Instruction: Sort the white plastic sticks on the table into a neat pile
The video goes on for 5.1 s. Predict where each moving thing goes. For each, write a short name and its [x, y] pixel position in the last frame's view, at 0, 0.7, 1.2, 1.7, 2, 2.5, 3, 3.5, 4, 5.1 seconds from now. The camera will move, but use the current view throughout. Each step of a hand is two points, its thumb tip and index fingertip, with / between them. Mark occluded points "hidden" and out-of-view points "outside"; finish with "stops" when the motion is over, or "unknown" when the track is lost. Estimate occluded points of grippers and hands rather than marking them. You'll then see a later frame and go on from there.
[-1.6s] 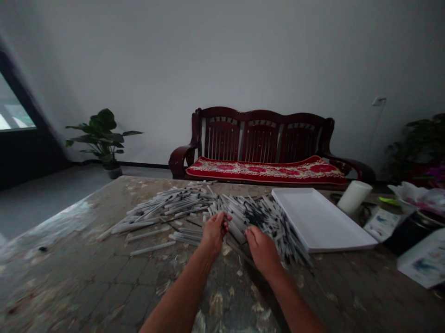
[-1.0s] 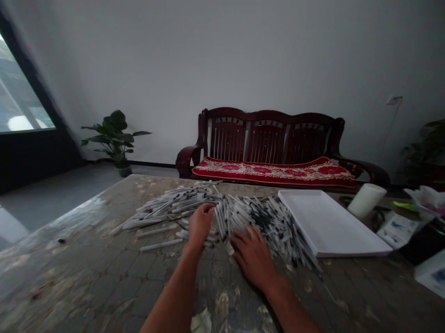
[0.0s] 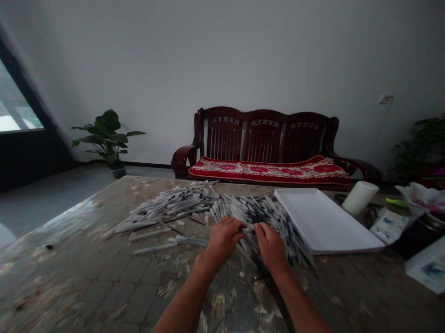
left hand: [243, 235]/[245, 231] [245, 232]/[246, 231] [246, 233]/[246, 231] [245, 232]/[246, 230] [245, 232]/[246, 229] [245, 231]/[245, 229] [243, 229]/[244, 228] [245, 225]/[246, 227] [241, 215]/[243, 219] unknown
right hand: [257, 223]/[253, 232] [255, 226]/[254, 235] [255, 226]/[252, 229] [255, 225]/[254, 231] [255, 225]/[253, 228] [254, 226]/[252, 231] [257, 224]/[254, 228] [261, 220]/[260, 219] [255, 223]/[254, 227] [228, 248]/[222, 235]

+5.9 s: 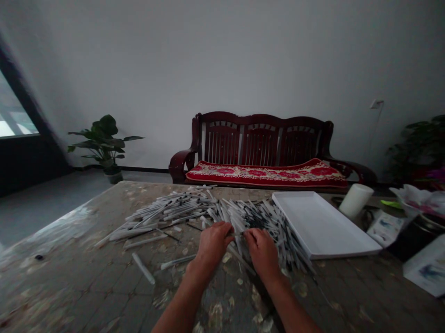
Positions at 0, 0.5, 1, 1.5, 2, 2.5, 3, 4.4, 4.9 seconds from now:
white plastic stick: [236, 235] [244, 235] [245, 231] [243, 224] [240, 224] [241, 225] [240, 224] [247, 228] [217, 284]
left hand: [232, 237]/[232, 236] [239, 238]/[239, 236] [242, 236]/[242, 234] [238, 225]/[239, 229] [236, 219]/[236, 224] [237, 220]/[237, 225] [235, 219]/[236, 224] [237, 221]/[242, 218] [216, 266]/[220, 260]
right hand: [246, 232]/[245, 237] [251, 232]/[250, 238] [253, 231]/[250, 234] [263, 223]/[261, 226] [257, 226]/[255, 225] [257, 224]/[254, 233] [255, 225]/[253, 224] [262, 223]/[262, 220] [281, 218]/[282, 218]

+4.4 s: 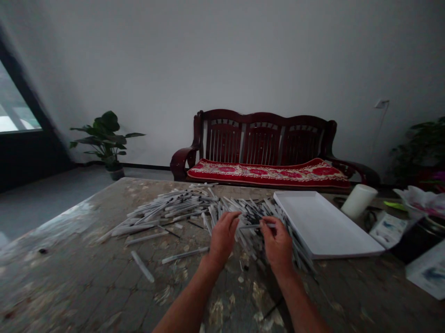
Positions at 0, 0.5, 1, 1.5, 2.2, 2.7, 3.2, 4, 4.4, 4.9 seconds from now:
white plastic stick: [248, 227] [217, 282] hidden hidden hidden hidden hidden hidden hidden hidden
left hand: [238, 220]/[243, 216] [216, 264]/[220, 258] [234, 219]/[238, 220] [225, 214]/[234, 216] [232, 210]/[233, 219] [210, 211]/[212, 216] [217, 218]/[218, 217] [217, 241]/[221, 240] [236, 232]/[238, 232] [236, 224]/[237, 226]
right hand: [263, 222]/[263, 219] [282, 218]/[283, 218] [269, 220]/[268, 221] [272, 219]/[270, 220] [241, 234]/[242, 251] [244, 242]/[242, 246] [227, 272]/[223, 250] [239, 232]/[236, 230] [262, 225]/[257, 229] [256, 228]/[252, 235]

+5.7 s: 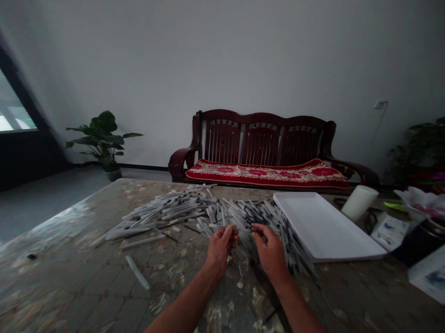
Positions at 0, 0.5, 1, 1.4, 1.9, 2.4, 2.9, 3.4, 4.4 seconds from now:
white plastic stick: [242, 230] [242, 231] [241, 230] [239, 228] [233, 227] [226, 224] [233, 225] hidden hidden
left hand: [235, 224]/[236, 228] [234, 225]/[236, 227] [234, 224]/[236, 227] [234, 224]/[235, 227] [232, 223]/[234, 226] [227, 221]/[229, 225] [231, 227]/[236, 231] [225, 221]/[226, 215] [222, 220]/[219, 211]
right hand: [255, 232]/[252, 227] [255, 230]/[251, 233] [254, 231]/[252, 228] [255, 229]/[252, 226] [255, 229]/[252, 232] [260, 228]/[257, 230] [267, 231]/[266, 216] [258, 229]/[254, 238] [246, 241]/[242, 227]

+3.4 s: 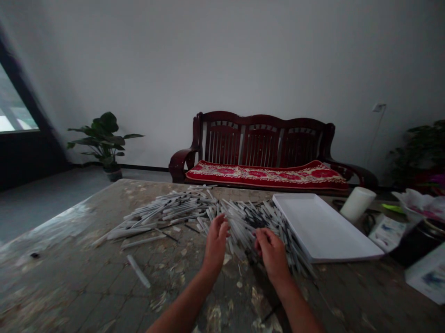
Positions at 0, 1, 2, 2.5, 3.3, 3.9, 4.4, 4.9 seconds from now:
left hand: [225, 222]/[226, 216] [222, 220]/[219, 212] [167, 234]/[154, 228] [176, 242]/[186, 233] [200, 237]/[201, 225] [187, 228]/[196, 220] [221, 272]/[225, 239] [280, 302]/[279, 287]
right hand: [257, 229]/[254, 238] [245, 242]/[241, 228] [226, 261]/[220, 253] [226, 267]/[216, 263] [236, 252]/[226, 250] [237, 254]/[226, 252] [248, 241]/[243, 233] [289, 225]/[286, 219]

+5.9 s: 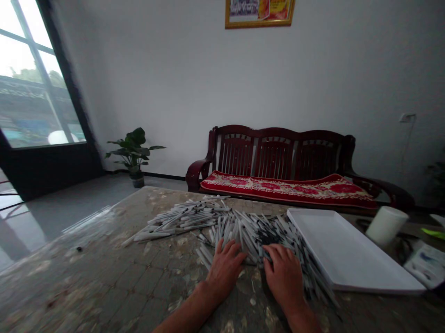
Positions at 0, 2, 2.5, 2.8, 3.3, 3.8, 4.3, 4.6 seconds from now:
bunch of white plastic sticks: [185, 218] [180, 225] [178, 224] [174, 226] stops
left hand: [240, 265]/[247, 257] [226, 199]/[222, 195] [223, 208]/[219, 208] [221, 211]/[218, 215] [195, 256]/[198, 230] [202, 298]/[198, 250] [209, 254]/[205, 234] [230, 258]/[232, 260]

